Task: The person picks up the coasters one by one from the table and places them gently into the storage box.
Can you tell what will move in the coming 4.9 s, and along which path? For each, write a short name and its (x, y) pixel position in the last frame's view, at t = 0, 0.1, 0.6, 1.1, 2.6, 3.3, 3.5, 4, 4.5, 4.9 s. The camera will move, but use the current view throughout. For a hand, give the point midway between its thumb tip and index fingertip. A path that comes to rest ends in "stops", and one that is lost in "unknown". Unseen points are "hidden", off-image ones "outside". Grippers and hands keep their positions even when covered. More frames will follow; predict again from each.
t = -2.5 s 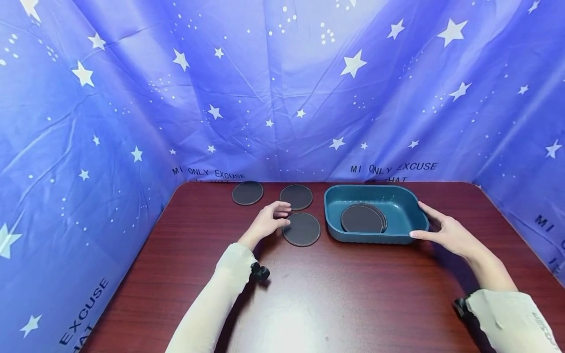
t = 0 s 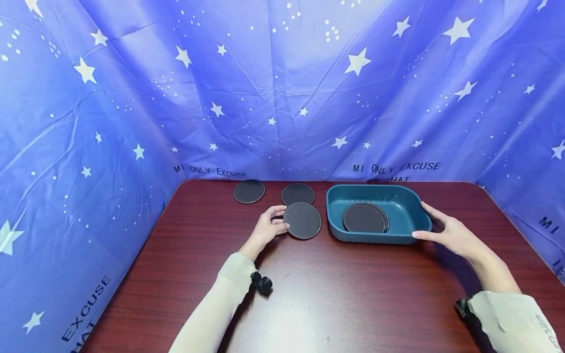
round black coaster: (302, 221) (301, 220) (301, 212) (305, 202) (359, 213) (363, 220) stops
left hand: (292, 218) (291, 217) (289, 209) (293, 199) (352, 202) (354, 197) (341, 191) (308, 183) (295, 187) (294, 192)

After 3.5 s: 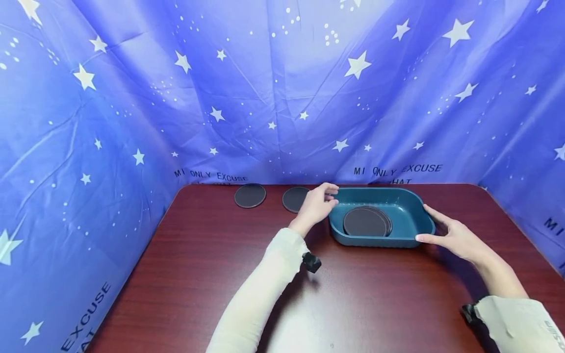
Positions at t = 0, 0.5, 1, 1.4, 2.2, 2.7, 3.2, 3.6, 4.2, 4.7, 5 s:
round black coaster: (298, 199) (298, 199) (298, 199) (298, 199) (299, 198) (294, 200) (292, 200) (296, 196) (312, 194) (328, 196) (338, 198)
left hand: (342, 194) (309, 186) (296, 190) (295, 196) (299, 198) (286, 199) (284, 198) (286, 195) (301, 192) (317, 192) (327, 193)

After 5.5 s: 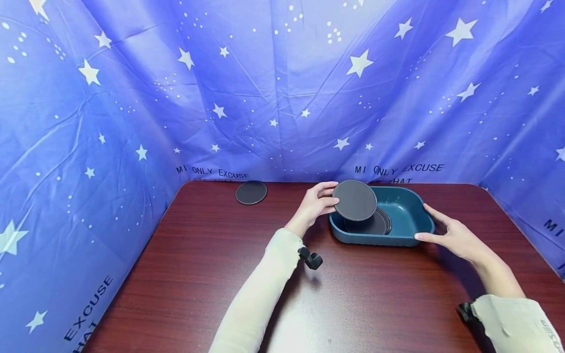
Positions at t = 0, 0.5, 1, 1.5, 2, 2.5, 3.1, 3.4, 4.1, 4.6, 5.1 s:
round black coaster: (355, 200) (368, 208) (368, 217) stops
left hand: (343, 192) (360, 197) (363, 204) (369, 206) (350, 186) (302, 172) (258, 177) (249, 182) (250, 193) (253, 193) (245, 197)

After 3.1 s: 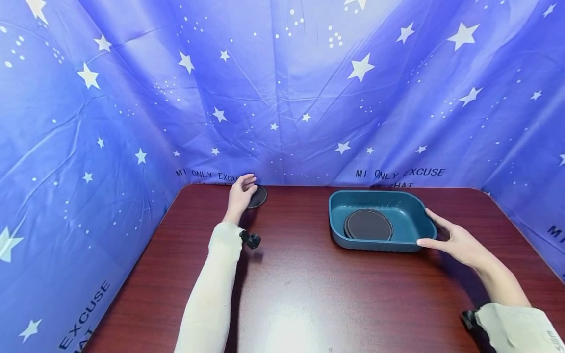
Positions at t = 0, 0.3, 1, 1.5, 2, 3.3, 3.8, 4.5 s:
round black coaster: (253, 197) (253, 197) (252, 195) (254, 196) (251, 197) (276, 195) (295, 197) (316, 200)
left hand: (258, 181) (249, 185) (250, 197) (253, 197) (245, 200) (268, 193) (286, 194) (308, 196)

